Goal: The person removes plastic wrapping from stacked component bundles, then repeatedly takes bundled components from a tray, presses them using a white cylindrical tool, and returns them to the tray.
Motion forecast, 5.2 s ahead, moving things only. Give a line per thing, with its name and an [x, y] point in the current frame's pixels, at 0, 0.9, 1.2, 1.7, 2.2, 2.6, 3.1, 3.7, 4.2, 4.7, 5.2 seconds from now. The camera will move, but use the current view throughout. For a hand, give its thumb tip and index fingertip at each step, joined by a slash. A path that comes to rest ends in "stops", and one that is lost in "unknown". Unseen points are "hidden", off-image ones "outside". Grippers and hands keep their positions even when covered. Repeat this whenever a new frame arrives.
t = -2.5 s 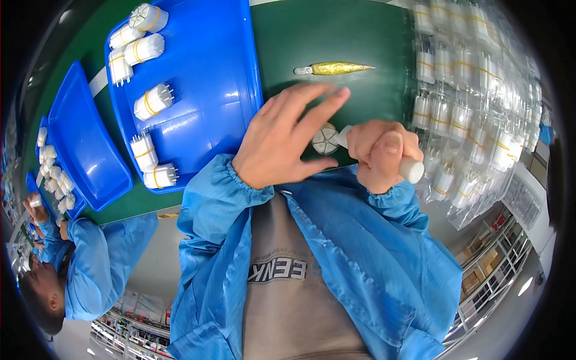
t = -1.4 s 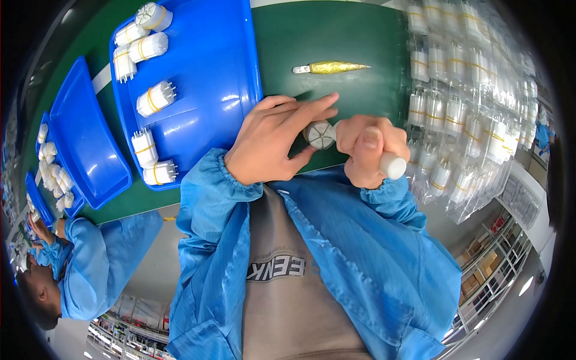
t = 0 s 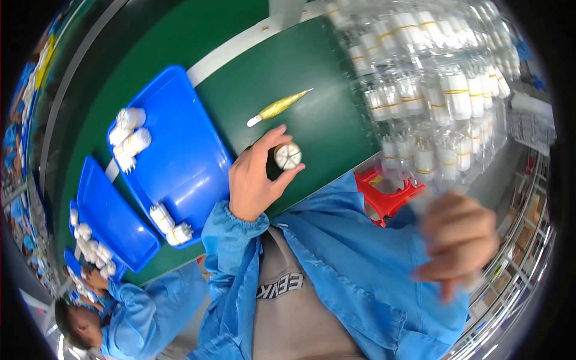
white cylindrical pressing tool: [445, 243] [329, 161] [323, 167] [325, 161] [326, 156] [315, 166] [320, 160] [311, 158] [358, 183] [404, 210] [442, 235]
white banded component bundle: [287, 156] [288, 160] [292, 159] [291, 161] [291, 159] [292, 161] [292, 157] [291, 164] [287, 167] [521, 164] [502, 146]
white banded component bundle: [136, 142] [136, 142] [136, 142] [136, 142] [136, 142] [136, 142] [136, 142] [136, 142] [136, 142] [152, 159] [284, 160]
left hand: [300, 166]/[282, 130] [291, 173]/[291, 130] [290, 173]/[294, 132] [293, 175]/[286, 124] [292, 171]/[278, 126] [287, 176]/[286, 130] [293, 167]/[283, 123] [283, 179]/[283, 129] [145, 154]/[116, 125] [163, 160]/[139, 137] [298, 168]/[281, 141]
right hand: [440, 308]/[429, 270] [338, 142]/[330, 158] [331, 154]/[329, 165] [328, 144]/[327, 157] [342, 141]/[337, 158] [307, 157]/[316, 169] [305, 142]/[318, 159] [294, 142]/[313, 153] [288, 187]/[273, 151] [527, 155]/[540, 145] [492, 299]/[461, 267]

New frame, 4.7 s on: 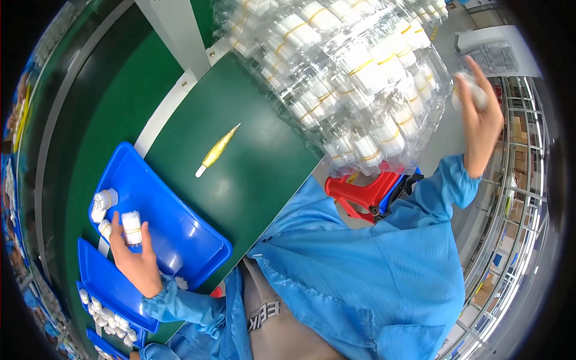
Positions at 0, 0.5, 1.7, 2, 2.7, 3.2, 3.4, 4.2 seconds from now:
white cylindrical pressing tool: [347, 198] [400, 204] [257, 187] [255, 183] [254, 190] [254, 187] [254, 191] hidden
white banded component bundle: [470, 93] [442, 87] stops
white banded component bundle: [131, 228] [236, 192] [245, 194] [242, 197] [240, 203] [235, 204] [238, 202] [260, 199]
left hand: [141, 226]/[115, 212] [252, 196]/[226, 178] [245, 207]/[240, 169] [250, 204]/[227, 169] [249, 214]/[229, 174] [247, 212]/[220, 178] [247, 209]/[224, 170] [268, 205]/[253, 175]
right hand: [470, 81]/[481, 63] [483, 245]/[435, 227] [252, 172]/[263, 191] [247, 174]/[259, 189] [243, 178]/[258, 190] [241, 171]/[259, 187] [234, 189]/[244, 195] [473, 81]/[469, 95]

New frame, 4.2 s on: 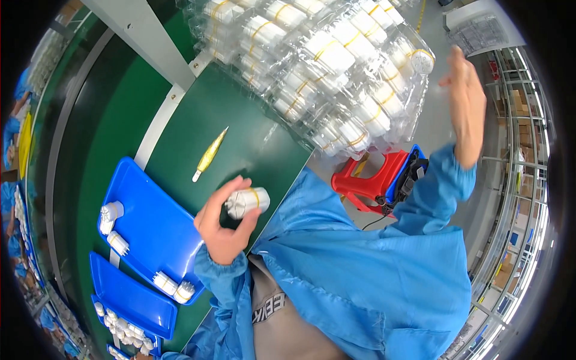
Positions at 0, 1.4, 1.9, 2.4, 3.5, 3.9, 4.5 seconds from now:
white cylindrical pressing tool: hidden hidden [311, 236] [278, 183] [250, 190] [250, 195] [244, 205]
white banded component bundle: [248, 202] [410, 70] hidden hidden hidden hidden hidden
white banded component bundle: [106, 225] [106, 225] [114, 221] [216, 211] [239, 200] [237, 205] [235, 209]
white banded component bundle: [118, 243] [118, 243] [118, 239] [183, 242] stops
left hand: [258, 206]/[239, 179] [114, 247]/[85, 246] [120, 226]/[105, 221] [225, 220]/[191, 203] [249, 206]/[219, 178] [252, 209]/[214, 173] [245, 214]/[219, 175]
right hand: [450, 53]/[451, 69] [410, 75]/[409, 53] [321, 252]/[307, 255] [301, 145]/[289, 180] [244, 167]/[258, 189] [244, 178]/[253, 195] [231, 202]/[251, 209]

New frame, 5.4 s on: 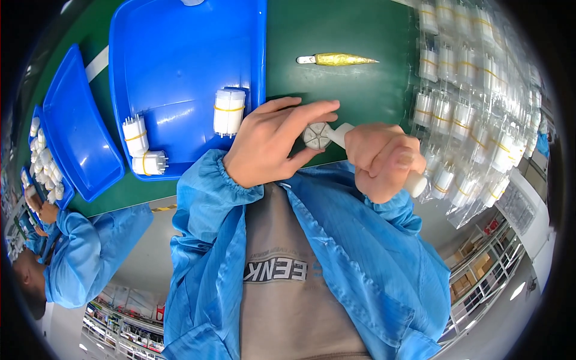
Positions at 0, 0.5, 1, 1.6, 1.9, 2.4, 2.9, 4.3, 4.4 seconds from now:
white cylindrical pressing tool: [378, 159] [405, 165] [486, 248] [486, 260] [406, 172] [388, 146] [384, 154] [380, 147] [377, 151]
white banded component bundle: [317, 135] [328, 123] [491, 230] hidden hidden hidden hidden hidden hidden
white banded component bundle: [229, 112] [229, 112] [288, 91] [324, 119] [331, 129] [334, 128] [333, 131] [316, 134] [315, 136]
left hand: [314, 150]/[334, 105] [259, 124]/[205, 87] [284, 107]/[307, 72] [331, 135]/[334, 101] [329, 141]/[338, 114] [334, 144]/[341, 112] [328, 139]/[346, 108] [309, 149]/[337, 94] [307, 149]/[340, 94]
right hand: [392, 150]/[374, 166] [364, 164]/[365, 154] [456, 245]/[495, 199] [488, 251]/[503, 223] [418, 172]/[400, 177] [398, 117]/[379, 137] [390, 132]/[376, 151] [387, 126]/[374, 148] [386, 130]/[372, 150]

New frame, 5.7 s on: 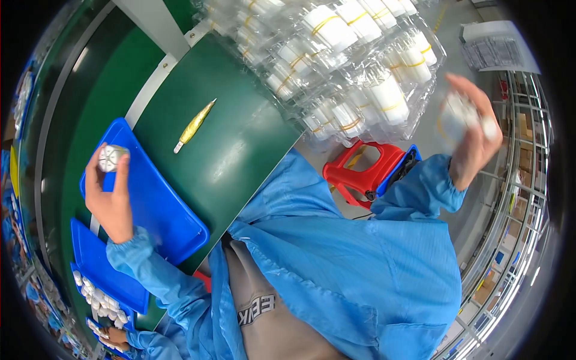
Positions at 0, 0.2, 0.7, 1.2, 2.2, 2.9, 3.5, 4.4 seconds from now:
white cylindrical pressing tool: [481, 124] [414, 67] [251, 161] [247, 160] [242, 177] [245, 166] [235, 176] [223, 185]
white banded component bundle: [456, 117] [405, 69] hidden hidden hidden hidden hidden hidden
white banded component bundle: [112, 158] [181, 163] [232, 173] [233, 176] [237, 182] [230, 185] [224, 188] [222, 194]
left hand: [126, 157]/[110, 147] [198, 170]/[174, 145] [242, 184]/[229, 156] [243, 188]/[224, 155] [234, 197]/[236, 156] [241, 196]/[212, 148] [235, 198]/[192, 153] [228, 204]/[196, 155]
right hand: [458, 127]/[446, 82] [399, 64]/[405, 44] [243, 154]/[265, 165] [237, 144]/[256, 163] [234, 176]/[260, 183] [238, 152]/[259, 168] [221, 171]/[246, 178] [207, 190]/[221, 194]

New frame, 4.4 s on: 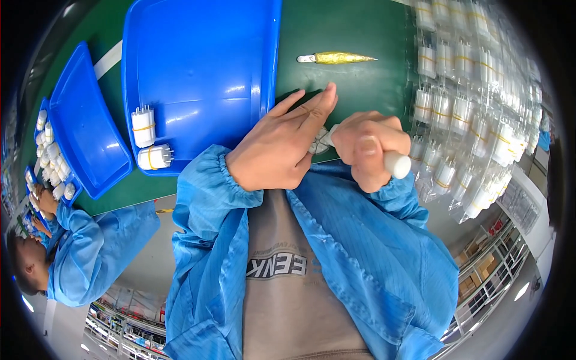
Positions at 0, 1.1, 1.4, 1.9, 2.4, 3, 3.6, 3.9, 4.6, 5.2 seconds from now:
white cylindrical pressing tool: [364, 150] [520, 203] [513, 242] [403, 140] [381, 137] [370, 144] [373, 150] [403, 149] [338, 87] [338, 87]
yellow-wrapped tweezers: [337, 58] [337, 58] [337, 58] [337, 58] [337, 58] [337, 58] [337, 58] [337, 58] [331, 57] [415, 121]
white banded component bundle: [320, 141] [516, 189] hidden hidden hidden hidden hidden hidden hidden hidden
white banded component bundle: [155, 157] [165, 139] [323, 103] [323, 122] [324, 130] [314, 133] [315, 132] [314, 132] [313, 135] [310, 130]
left hand: [306, 150]/[338, 89] [174, 154]/[168, 128] [329, 126]/[320, 83] [324, 138]/[324, 102] [330, 147]/[331, 110] [309, 143]/[331, 110] [310, 143]/[321, 115] [314, 144]/[318, 116] [315, 148]/[317, 117] [316, 142]/[320, 111]
right hand: [349, 141]/[344, 151] [518, 186]/[520, 187] [518, 230]/[524, 217] [426, 136]/[392, 148] [395, 123]/[378, 145] [363, 135]/[353, 149] [383, 140]/[372, 157] [437, 144]/[407, 159] [350, 56]/[344, 50] [385, 105]/[382, 108]

